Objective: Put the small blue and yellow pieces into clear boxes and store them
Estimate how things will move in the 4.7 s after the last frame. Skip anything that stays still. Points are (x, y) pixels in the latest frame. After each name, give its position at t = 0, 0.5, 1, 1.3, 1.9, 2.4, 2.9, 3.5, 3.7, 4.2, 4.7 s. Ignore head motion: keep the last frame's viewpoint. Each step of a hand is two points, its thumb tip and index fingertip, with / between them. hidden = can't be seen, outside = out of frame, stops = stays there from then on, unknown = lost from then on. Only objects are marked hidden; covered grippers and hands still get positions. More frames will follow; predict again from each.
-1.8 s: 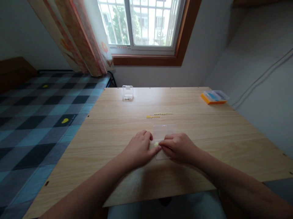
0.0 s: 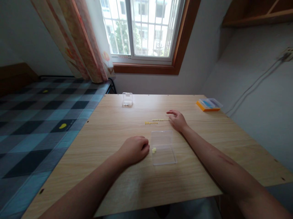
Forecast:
small pale yellow bead: (164, 120) (164, 120) (164, 120) (163, 120) (163, 120) (163, 120) (181, 107) (160, 155) (158, 156) (158, 156) (156, 151)
left hand: (148, 147)/(144, 153) (146, 144)/(143, 150) (146, 142)/(141, 149) (147, 142)/(141, 148) (146, 143)/(141, 148) (146, 143)/(141, 148) (146, 143)/(141, 149) (150, 150)/(144, 154) stops
right hand: (170, 116)/(167, 113) (168, 111)/(166, 111) (166, 116)/(163, 116) (165, 120)/(161, 119) (165, 121)/(162, 120) (164, 120)/(163, 120) (181, 109)/(180, 108) (166, 156)/(165, 161) (164, 157)/(162, 161) (165, 157)/(163, 162) (162, 153)/(161, 158)

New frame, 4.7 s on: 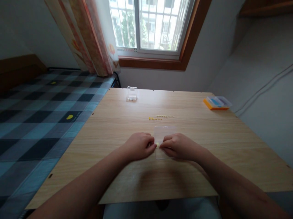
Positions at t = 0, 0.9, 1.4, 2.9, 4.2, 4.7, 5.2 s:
left hand: (154, 146)/(150, 149) (154, 146)/(150, 149) (154, 146)/(150, 149) (154, 145)/(150, 149) (149, 127)/(144, 139) stops
right hand: (164, 149)/(163, 153) (165, 149)/(163, 153) (165, 149)/(162, 152) (165, 147)/(165, 151) (173, 122)/(170, 121) (175, 123)/(172, 122) (175, 124)/(173, 125)

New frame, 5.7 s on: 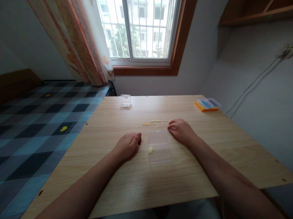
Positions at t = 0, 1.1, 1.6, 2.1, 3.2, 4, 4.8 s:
small pale yellow bead: (168, 128) (158, 149) (155, 151) stops
left hand: (141, 133)/(139, 146) (137, 129)/(134, 139) (141, 132)/(138, 137) (143, 131)/(139, 137) (151, 148)/(142, 153) stops
right hand: (169, 128)/(168, 130) (163, 150)/(161, 152) (160, 153)/(162, 157) stops

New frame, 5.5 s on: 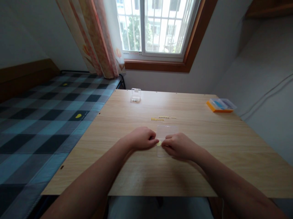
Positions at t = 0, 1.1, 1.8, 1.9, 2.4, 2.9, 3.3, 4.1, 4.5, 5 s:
small pale yellow bead: (169, 117) hidden hidden hidden (181, 120) (172, 140) (164, 148) (163, 147) stops
right hand: (166, 147)/(169, 152) (174, 123)/(171, 118) (173, 122)/(172, 116) (173, 121)/(173, 116) (183, 121)/(182, 121) (176, 139)/(173, 142) (167, 149)/(165, 152) (168, 149)/(167, 154) (165, 148)/(163, 151) (167, 148)/(165, 153)

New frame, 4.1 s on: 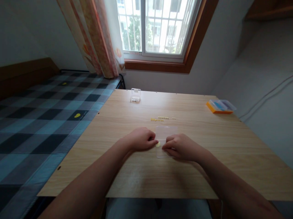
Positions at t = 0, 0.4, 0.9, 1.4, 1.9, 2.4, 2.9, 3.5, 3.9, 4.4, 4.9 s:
left hand: (157, 142)/(150, 145) (157, 143)/(150, 145) (157, 143)/(150, 145) (157, 143)/(150, 145) (157, 143)/(150, 145) (156, 142)/(150, 145) (154, 143)/(149, 146) (153, 140)/(146, 144) (147, 135)/(144, 138) (149, 135)/(144, 136) (150, 136)/(145, 136)
right hand: (168, 150)/(166, 155) (164, 149)/(162, 152) (166, 149)/(165, 154) (166, 149)/(165, 154) (165, 149)/(165, 153) (167, 150)/(167, 155) (183, 121)/(179, 119) (168, 117)/(165, 116) (161, 116)/(160, 115) stops

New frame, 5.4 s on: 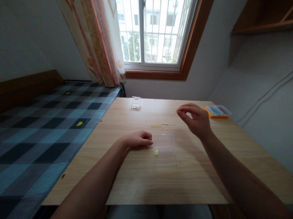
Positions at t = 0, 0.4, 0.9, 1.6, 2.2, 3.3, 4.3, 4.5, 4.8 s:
small pale yellow bead: (177, 111) (163, 157) (163, 155) (164, 155) (161, 153) stops
small pale yellow bead: (178, 112) (163, 158) stops
right hand: (177, 112)/(176, 112) (166, 158)/(165, 163) (165, 156)/(164, 159) (170, 156)/(170, 160) (166, 156)/(168, 160) (164, 156)/(164, 159) (164, 155)/(166, 160) (164, 156)/(165, 160) (168, 158)/(167, 163)

